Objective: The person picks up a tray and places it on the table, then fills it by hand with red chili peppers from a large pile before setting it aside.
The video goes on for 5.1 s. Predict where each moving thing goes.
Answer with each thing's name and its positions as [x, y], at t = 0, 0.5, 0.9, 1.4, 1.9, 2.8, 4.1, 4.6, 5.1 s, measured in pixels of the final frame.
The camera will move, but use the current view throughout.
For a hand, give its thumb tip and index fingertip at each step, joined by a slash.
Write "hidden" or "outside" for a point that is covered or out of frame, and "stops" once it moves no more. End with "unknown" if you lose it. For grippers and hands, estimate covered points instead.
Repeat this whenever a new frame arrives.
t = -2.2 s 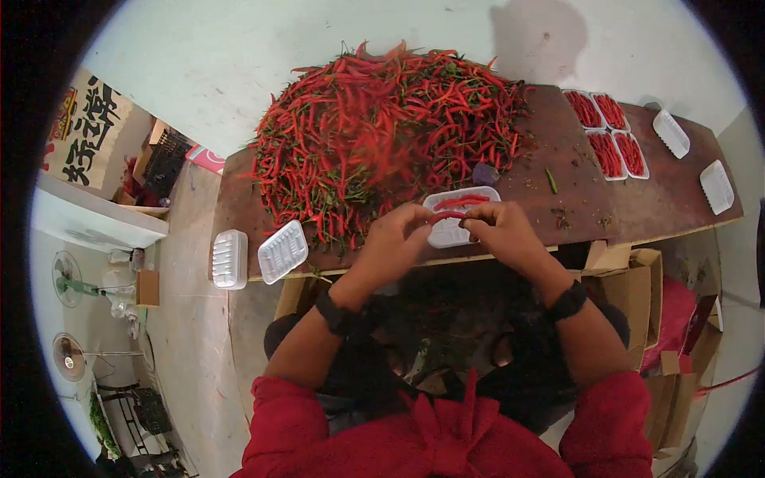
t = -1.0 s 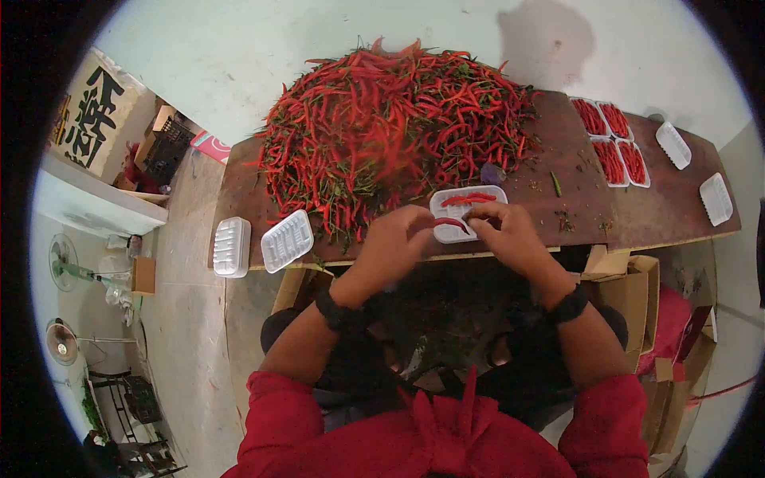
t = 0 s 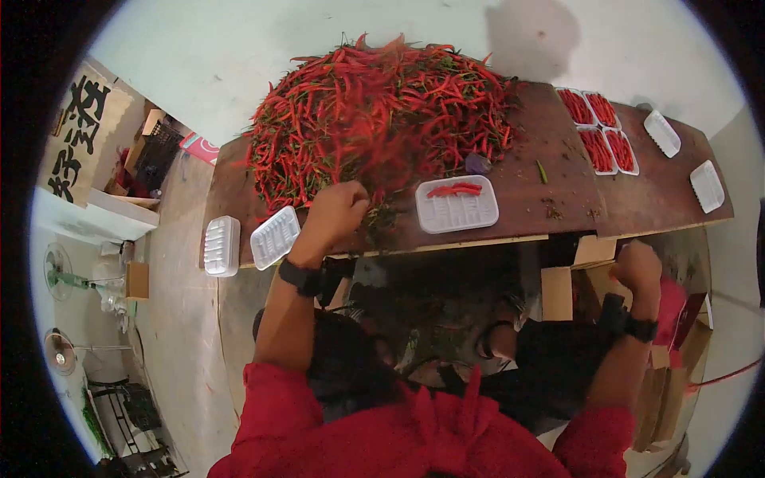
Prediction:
red chili pepper: hidden hidden [374, 209] hidden hidden [413, 238] [447, 206] [456, 187] [454, 188]
left hand: [366, 201]/[363, 195] [377, 229]/[376, 216] [372, 222]/[376, 215] [374, 217]/[374, 207] [394, 231]/[395, 223] [407, 249]/[407, 239] [434, 215]/[433, 202] [441, 198]/[438, 194] [440, 199]/[436, 191]
right hand: [613, 264]/[625, 258] [510, 260]/[521, 247] [466, 265]/[473, 248] [447, 257]/[451, 241] [426, 223]/[428, 205] [428, 239]/[428, 234] [467, 215]/[467, 209] [472, 192]/[475, 184] [467, 206]/[469, 195]

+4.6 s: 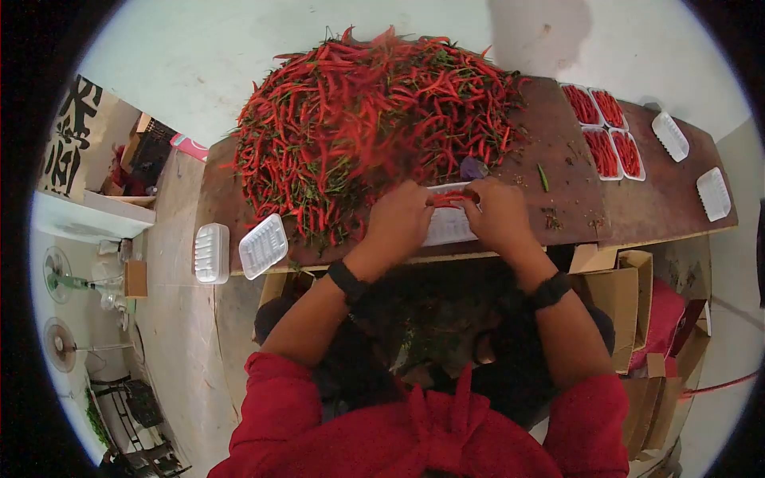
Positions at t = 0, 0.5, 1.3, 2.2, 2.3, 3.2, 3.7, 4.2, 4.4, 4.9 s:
red chili pepper: [447, 201] [445, 200] [445, 201] [430, 209] stops
red chili pepper: hidden hidden hidden hidden hidden [412, 214] [409, 229] [428, 214] [423, 223] [441, 211]
left hand: [431, 210]/[428, 205] [431, 210]/[426, 201] [428, 213]/[428, 199] [363, 233]/[353, 224] [362, 228]/[357, 221] [409, 244]/[408, 241] [411, 249]/[411, 251] [420, 272]/[414, 263] [418, 233]/[413, 217] [435, 219]/[434, 209]
right hand: [465, 203]/[469, 194] [461, 217]/[463, 204] [460, 222]/[458, 203] [427, 237]/[426, 221] [420, 241]/[418, 225] [413, 225]/[410, 223] [413, 240]/[417, 225] [453, 212]/[452, 200] [448, 220]/[444, 211] [455, 213]/[454, 207]

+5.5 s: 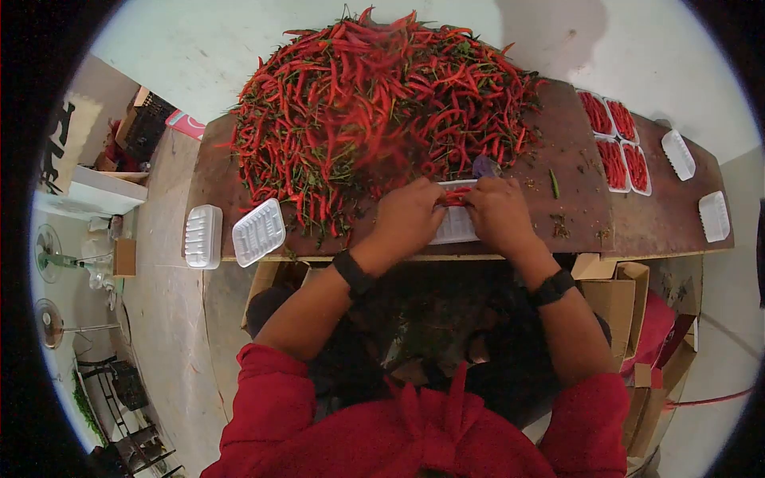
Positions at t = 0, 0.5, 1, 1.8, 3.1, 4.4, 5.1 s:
red chili pepper: hidden hidden hidden hidden [387, 245] [407, 259] [440, 242]
left hand: [443, 210]/[443, 197] [444, 208]/[447, 193] [447, 210]/[447, 196] [444, 203]/[443, 197] [370, 256]/[365, 247] [395, 265]/[392, 257] [430, 248]/[429, 238]
right hand: [474, 207]/[473, 201] [475, 207]/[473, 201] [478, 207]/[474, 201] [473, 207]/[473, 193] [408, 255]/[414, 229] [413, 265]/[420, 255] [450, 241]/[452, 234]

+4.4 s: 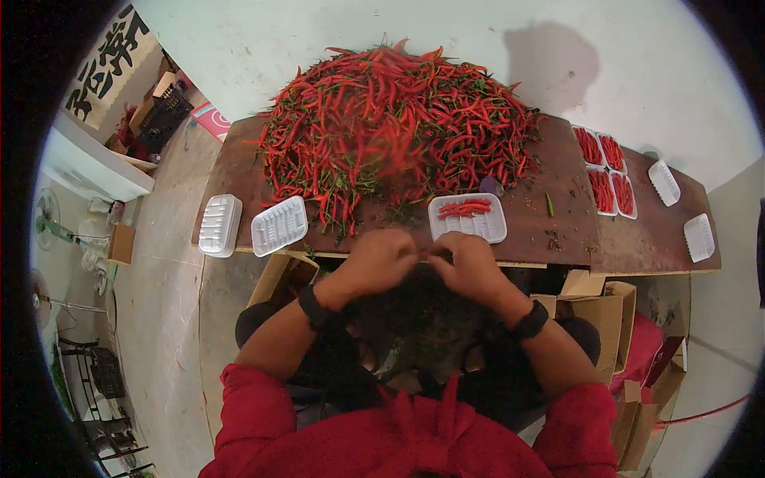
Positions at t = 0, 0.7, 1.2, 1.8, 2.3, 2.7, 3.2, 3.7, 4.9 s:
red chili pepper: [424, 255] [455, 239] [458, 210] [465, 211] [464, 210] [460, 213] [460, 213] hidden hidden
red chili pepper: hidden hidden hidden hidden hidden hidden [362, 206] [424, 225] [437, 229]
left hand: [412, 261]/[410, 254] [446, 243]/[446, 235] [443, 218]/[442, 210] [447, 222]/[444, 213] [445, 215]/[444, 209] [374, 198]/[365, 190] [356, 217]/[349, 202] [419, 243]/[414, 222] [429, 240]/[420, 237]
right hand: [430, 260]/[434, 253] [463, 240]/[464, 236] [485, 223]/[488, 217] [484, 228]/[486, 222] [476, 237]/[479, 233] [474, 238]/[477, 232] [462, 248]/[467, 241] [427, 235]/[430, 230] [440, 231]/[445, 222]

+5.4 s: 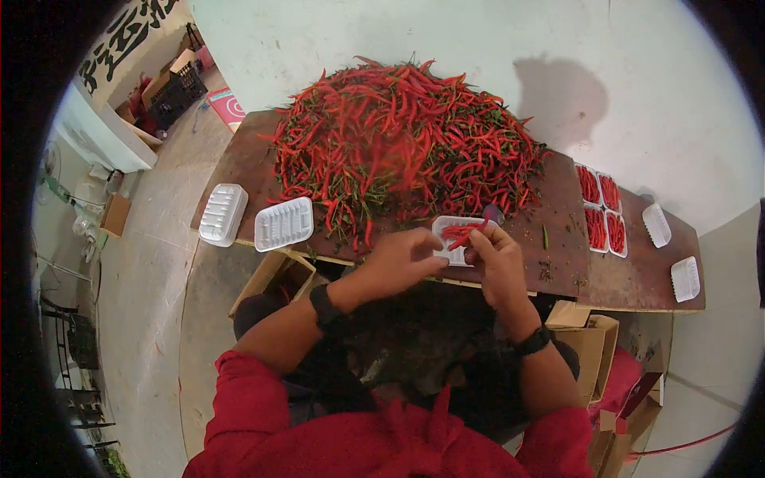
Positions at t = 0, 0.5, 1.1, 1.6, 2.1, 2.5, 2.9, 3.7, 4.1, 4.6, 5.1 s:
red chili pepper: hidden hidden hidden hidden hidden hidden hidden hidden [374, 228] [421, 237] [427, 265]
left hand: [441, 263]/[435, 252] [437, 259]/[436, 251] [443, 275]/[437, 272] [443, 278]/[428, 275] [448, 255]/[440, 251] [452, 249]/[446, 244] [449, 248]/[445, 243] [373, 231]/[363, 223] [369, 237]/[359, 228] [427, 250]/[423, 247] [420, 250]/[420, 270]
right hand: [476, 231]/[469, 233] [461, 237]/[454, 237] [465, 239]/[454, 236] [488, 231]/[492, 225] [484, 248]/[484, 240] [484, 243]/[479, 234] [482, 242]/[484, 235] [480, 245]/[483, 235] [456, 255]/[456, 243] [426, 260]/[434, 246] [435, 281]/[439, 263]

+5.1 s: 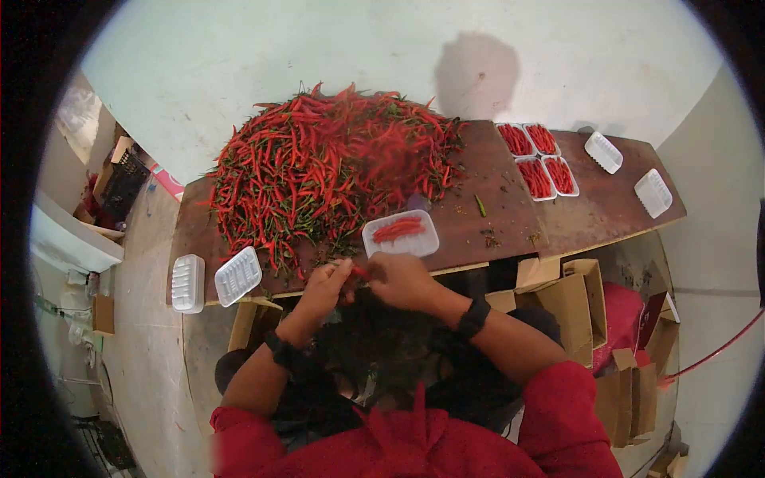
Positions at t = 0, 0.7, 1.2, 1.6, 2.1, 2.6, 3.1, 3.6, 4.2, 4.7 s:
red chili pepper: [360, 272] [360, 274] [368, 268] [377, 265] [391, 235] [392, 234] [391, 234] [387, 235] [386, 239] hidden
red chili pepper: hidden hidden hidden hidden hidden hidden hidden hidden [259, 249] [326, 247]
left hand: [347, 261]/[355, 279] [352, 265]/[357, 277] [349, 293]/[340, 288] [374, 273]/[370, 263] [382, 250]/[376, 240] [381, 248]/[376, 240] [382, 248]/[378, 235] [374, 245]/[373, 231] [298, 252]/[285, 253] [328, 257]/[330, 259]
right hand: [372, 285]/[372, 267] [372, 283]/[369, 270] [387, 270]/[387, 262] [390, 265]/[389, 262] [415, 251]/[416, 242] [409, 255]/[406, 241] [403, 255]/[400, 238] [401, 256]/[399, 241] [387, 263]/[386, 248] [364, 262]/[365, 250]

